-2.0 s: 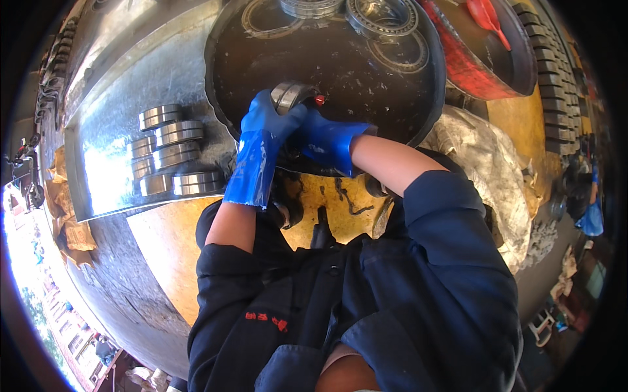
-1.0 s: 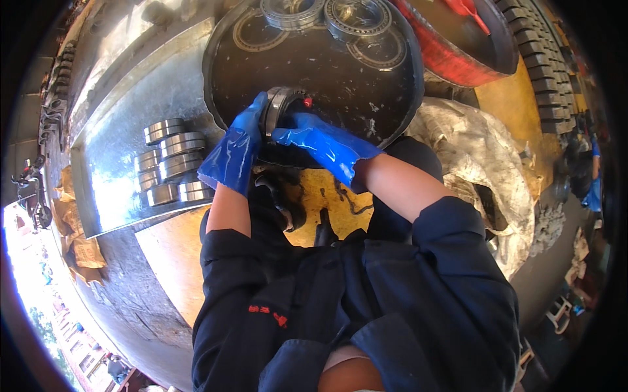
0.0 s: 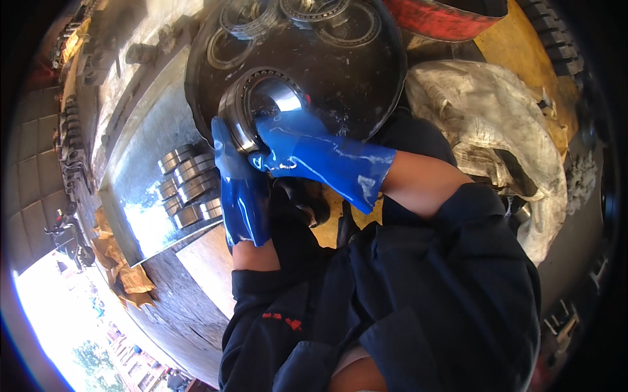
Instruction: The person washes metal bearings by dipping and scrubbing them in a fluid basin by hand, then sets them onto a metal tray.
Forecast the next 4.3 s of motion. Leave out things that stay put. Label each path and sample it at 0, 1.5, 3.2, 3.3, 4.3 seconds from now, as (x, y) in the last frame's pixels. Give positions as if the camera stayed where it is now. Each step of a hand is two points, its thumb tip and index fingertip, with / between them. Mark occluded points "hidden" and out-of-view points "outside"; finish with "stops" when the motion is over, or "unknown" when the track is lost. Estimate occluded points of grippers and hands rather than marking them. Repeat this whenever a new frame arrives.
steel roller bearing: (261, 108) (282, 106) (282, 114) (282, 114) (276, 116)
left hand: (211, 119)/(234, 105) (258, 102)/(285, 94) (252, 111)/(272, 99) stops
right hand: (253, 161)/(263, 144) (282, 129)/(296, 119) (278, 136)/(297, 125) (279, 136)/(297, 125) (272, 139)/(292, 128)

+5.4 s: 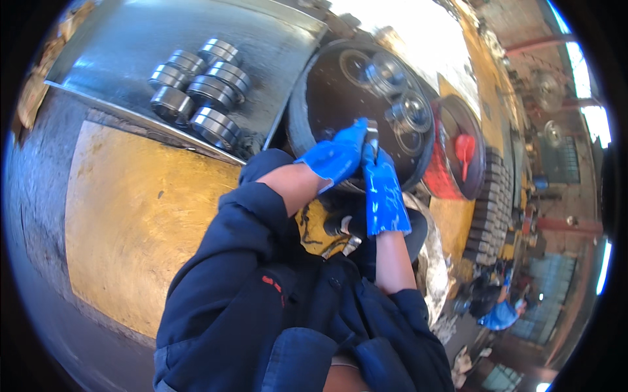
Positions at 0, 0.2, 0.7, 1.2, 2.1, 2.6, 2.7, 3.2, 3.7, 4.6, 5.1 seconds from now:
steel roller bearing: (371, 138) (369, 136) (368, 137) (371, 137) (322, 43) (263, 65) (264, 71) (256, 73) (250, 66) stops
left hand: (357, 120)/(367, 128) (359, 117)/(368, 128) (359, 118)/(366, 126) (360, 118)/(370, 128) (342, 42)/(343, 39) (264, 51)/(265, 58) (260, 59)/(263, 64) (261, 63)/(264, 69) (335, 53)/(339, 47) (399, 130)/(392, 143) (341, 74)/(347, 77)
right hand: (362, 143)/(361, 150) (363, 143)/(362, 148) (362, 144)/(363, 152) (364, 145)/(363, 149) (336, 44)/(337, 53) (264, 52)/(272, 56) (257, 58)/(265, 60) (254, 54)/(255, 59) (344, 84)/(338, 86) (347, 164)/(354, 157) (345, 165)/(357, 155)

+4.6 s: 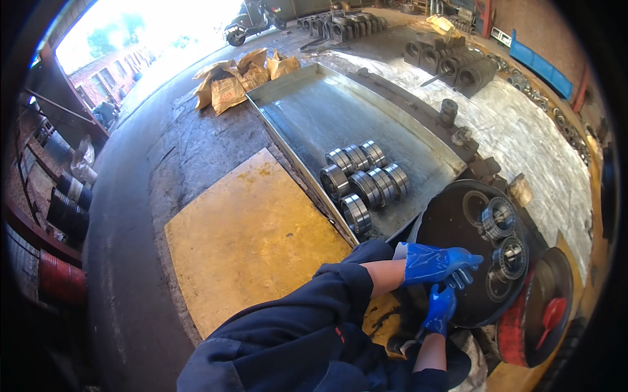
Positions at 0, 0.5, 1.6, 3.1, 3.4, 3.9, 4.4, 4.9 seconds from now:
steel roller bearing: (510, 258) (510, 258) (510, 258) (502, 266) (492, 276) (464, 260) (449, 258) (457, 256)
red-handled brush: (449, 266) (449, 266) (492, 290) (507, 305) stops
left hand: (481, 258)/(474, 271) (457, 204)/(462, 209) (463, 197)/(468, 204) (470, 237)/(467, 246) (472, 254)/(467, 266) (467, 238)/(466, 250) (458, 244)/(452, 254) (453, 263)/(445, 250)
right hand: (437, 286)/(446, 284) (435, 286)/(450, 284) (491, 288)/(492, 287) (482, 272)/(486, 270) (472, 274)/(477, 275) (457, 266)/(460, 264) (434, 264)/(435, 257) (427, 268)/(427, 254)

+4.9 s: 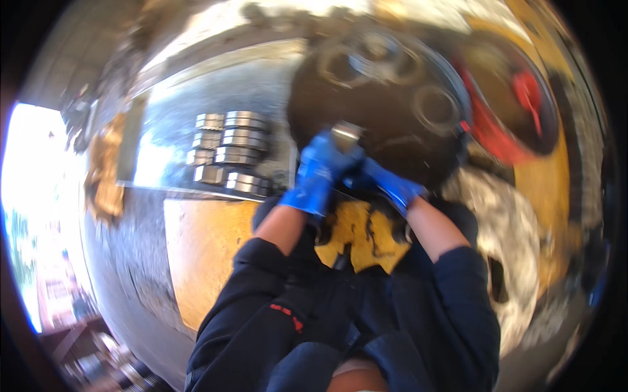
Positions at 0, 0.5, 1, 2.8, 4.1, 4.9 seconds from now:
left hand: (346, 153)/(328, 147) (343, 152)/(326, 142) (338, 149)/(321, 141) (350, 152)/(337, 140) (350, 150)/(334, 138) (352, 153)/(340, 140)

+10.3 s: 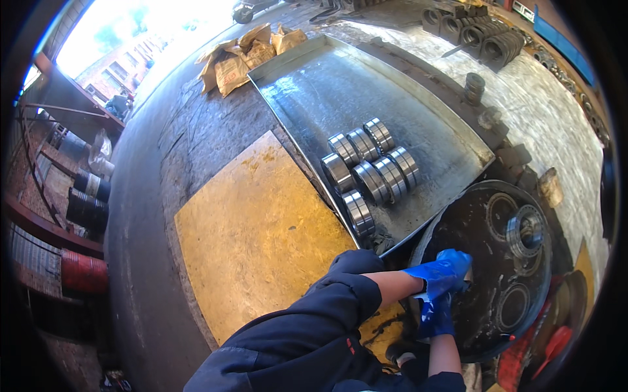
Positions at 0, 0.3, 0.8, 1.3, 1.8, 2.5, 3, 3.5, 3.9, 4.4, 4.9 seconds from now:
left hand: (459, 284)/(461, 269) (460, 285)/(459, 270) (461, 284)/(460, 269) (461, 285)/(459, 271) (462, 285)/(459, 270) (462, 285)/(460, 270) (460, 282)/(458, 269) (462, 281)/(456, 266) (464, 284)/(461, 255) stops
right hand: (435, 276)/(430, 270) (442, 285)/(437, 279) (432, 275)/(428, 269) (439, 280)/(434, 274) (443, 287)/(440, 281) (444, 289)/(441, 283) (430, 278)/(427, 272) (437, 267)/(435, 258) (440, 277)/(436, 268) (446, 270)/(445, 260) (433, 265)/(429, 256)

